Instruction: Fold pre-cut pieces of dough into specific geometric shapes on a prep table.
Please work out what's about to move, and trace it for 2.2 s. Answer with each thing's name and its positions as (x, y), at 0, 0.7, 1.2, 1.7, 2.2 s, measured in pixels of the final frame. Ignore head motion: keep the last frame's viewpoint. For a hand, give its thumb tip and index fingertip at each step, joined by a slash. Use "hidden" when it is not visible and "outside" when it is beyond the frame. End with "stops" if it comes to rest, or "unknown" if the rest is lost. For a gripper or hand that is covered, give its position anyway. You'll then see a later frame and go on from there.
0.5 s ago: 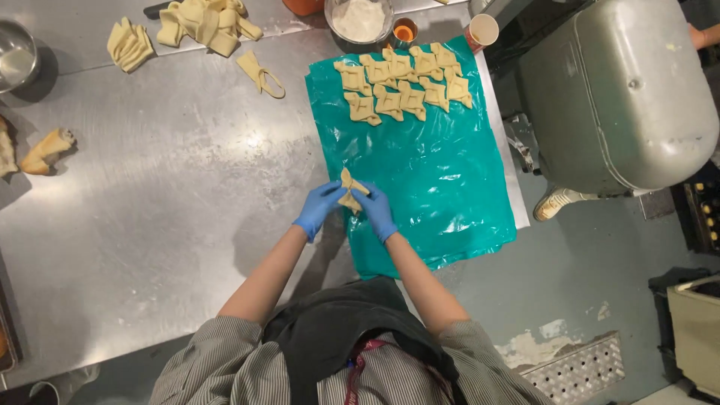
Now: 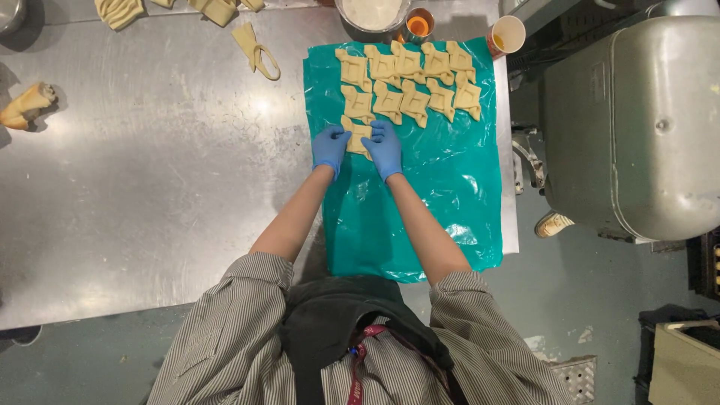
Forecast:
folded diamond-shaped dough piece: (358, 137) (356, 105) stops
left hand: (349, 133)/(343, 130) (220, 164)/(222, 174) (161, 190)/(138, 186) (172, 195)/(146, 191) (173, 181)/(146, 175)
right hand: (361, 140)/(371, 124) (356, 166)/(360, 154) (266, 157)/(264, 149) outside outside

